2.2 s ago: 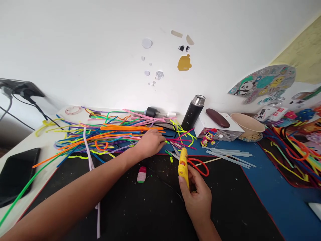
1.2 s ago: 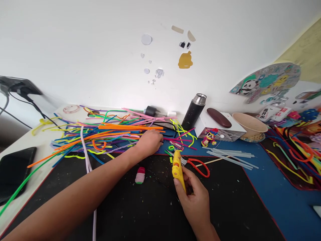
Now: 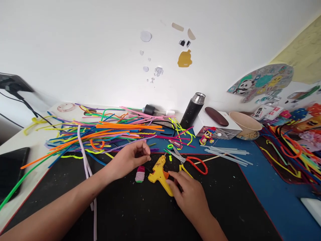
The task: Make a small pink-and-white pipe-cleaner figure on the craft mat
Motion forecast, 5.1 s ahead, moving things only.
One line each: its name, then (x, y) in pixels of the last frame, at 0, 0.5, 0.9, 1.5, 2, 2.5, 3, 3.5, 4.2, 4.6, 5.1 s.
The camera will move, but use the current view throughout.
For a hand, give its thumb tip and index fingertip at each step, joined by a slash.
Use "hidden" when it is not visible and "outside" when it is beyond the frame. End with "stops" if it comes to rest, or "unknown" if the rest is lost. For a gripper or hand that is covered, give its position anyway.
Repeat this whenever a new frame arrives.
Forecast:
small black pipe-cleaner piece: (149, 157) (135, 159) (133, 158) (135, 157) (135, 159) (127, 154) (131, 157) (135, 160) (135, 159) (134, 158) (133, 158)
left hand: (152, 158)/(148, 155) (135, 158)/(133, 152) (132, 158)/(132, 154) (133, 157)/(133, 153) (134, 161)/(135, 157) (125, 155)/(127, 154) (132, 157)/(130, 157) (134, 161)/(133, 160) (135, 162)/(134, 161) (133, 159)/(134, 157) (131, 158)/(129, 162)
right hand: (169, 178)/(167, 172) (177, 151)/(174, 152) (175, 149)/(174, 151) (163, 149)/(164, 153) (136, 159)/(140, 162) (127, 154)/(132, 156) (133, 157)/(135, 158) (134, 159)/(135, 163) (135, 154)/(139, 160) (132, 156)/(137, 162) (133, 156)/(137, 161)

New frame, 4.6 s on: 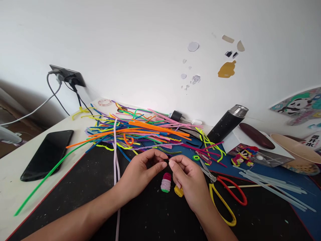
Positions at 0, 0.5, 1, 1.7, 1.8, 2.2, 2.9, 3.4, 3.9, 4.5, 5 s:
left hand: (167, 162)/(167, 160) (167, 160)/(162, 164) (168, 161)/(163, 164) (170, 165)/(164, 164) (170, 164)/(164, 164) (169, 163)/(165, 164) (171, 162)/(165, 163) (168, 164)/(163, 166) (167, 165)/(166, 167) (165, 165)/(166, 164) (171, 168)/(166, 164)

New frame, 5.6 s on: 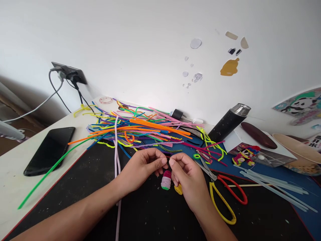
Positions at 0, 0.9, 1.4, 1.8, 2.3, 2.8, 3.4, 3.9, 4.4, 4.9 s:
left hand: (172, 159)/(165, 165) (172, 162)/(166, 169) (172, 162)/(168, 171) (173, 163)/(167, 168) (170, 158)/(166, 169) (170, 158)/(166, 170) (171, 162)/(168, 167) (172, 161)/(167, 170) (172, 166)/(168, 159) (171, 165)/(166, 164)

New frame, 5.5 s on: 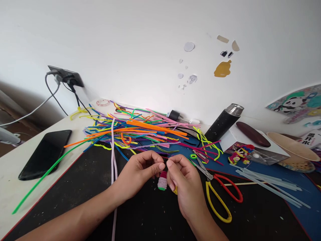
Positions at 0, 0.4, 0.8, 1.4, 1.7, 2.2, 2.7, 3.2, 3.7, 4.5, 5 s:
red-and-yellow handled scissors: (213, 181) (213, 181) (213, 181) (213, 181) (213, 181) (213, 181) (216, 187) (214, 185) (217, 190) (233, 206) (188, 208)
small black pipe-cleaner piece: (166, 163) (165, 162) (165, 162) (161, 159) (163, 161) (157, 155) (157, 157) (158, 157) (159, 157) (159, 159) (153, 149)
left hand: (169, 164)/(162, 168) (168, 161)/(161, 166) (168, 161)/(160, 167) (165, 156)/(157, 164) (167, 161)/(158, 167) (161, 152)/(154, 158) (161, 156)/(154, 162) (159, 155)/(154, 161) (159, 155)/(154, 162) (160, 156)/(154, 163) (154, 147)/(150, 156)
right hand: (169, 158)/(168, 166) (166, 158)/(167, 168) (165, 159)/(166, 169) (170, 156)/(168, 163) (165, 159)/(164, 168) (190, 156)/(187, 160) (220, 195)/(217, 177) (219, 198)/(214, 179) (222, 201)/(215, 186) (234, 203)/(221, 197) (188, 206)/(171, 189)

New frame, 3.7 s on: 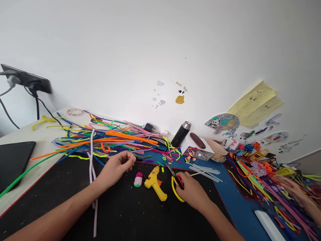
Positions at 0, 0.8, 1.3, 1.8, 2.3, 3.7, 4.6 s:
red-and-yellow handled scissors: (176, 179) (181, 182) (155, 180) (141, 175) (140, 177) (140, 178) (143, 178)
small black pipe-cleaner piece: (137, 159) (137, 160) (133, 153) (132, 151) (134, 153) stops
left hand: (137, 157)/(132, 164) (138, 157)/(133, 164) (134, 151)/(130, 159) (133, 149)/(129, 156) (136, 152)/(131, 158) (137, 154)/(132, 160) (138, 154)/(132, 161)
right hand: (179, 186)/(176, 178) (182, 179)/(177, 181) (155, 179)/(145, 178) (137, 173)/(133, 177) (134, 175)/(130, 179) (131, 176)/(130, 182) (134, 175)/(132, 182)

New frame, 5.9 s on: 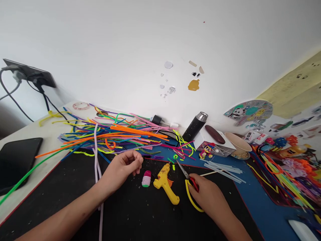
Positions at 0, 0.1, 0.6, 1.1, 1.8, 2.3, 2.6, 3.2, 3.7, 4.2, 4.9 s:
red-and-yellow handled scissors: (189, 179) (190, 180) (201, 184) (203, 183) (194, 183) stops
small black pipe-cleaner piece: (143, 159) (143, 159) (144, 159) (143, 159) (143, 159) (144, 160) (146, 163) (147, 163) (149, 165) (152, 167) (151, 166)
left hand: (147, 158)/(140, 165) (147, 158)/(140, 165) (147, 158)/(140, 165) (147, 158)/(140, 165) (147, 158)/(140, 166) (148, 160)/(141, 166) (150, 162)/(142, 169) (150, 163)/(143, 168) (151, 163)/(145, 170) (148, 157)/(145, 163) (151, 163)/(145, 168)
right hand: (192, 185)/(188, 177) (188, 181)/(188, 179) (206, 174)/(190, 180) (213, 171)/(189, 176) (191, 188)/(192, 183) (194, 179)/(190, 176) (157, 172)/(155, 175) (147, 162)/(147, 169) (149, 165)/(150, 170) (153, 165)/(155, 172) (154, 167)/(154, 173)

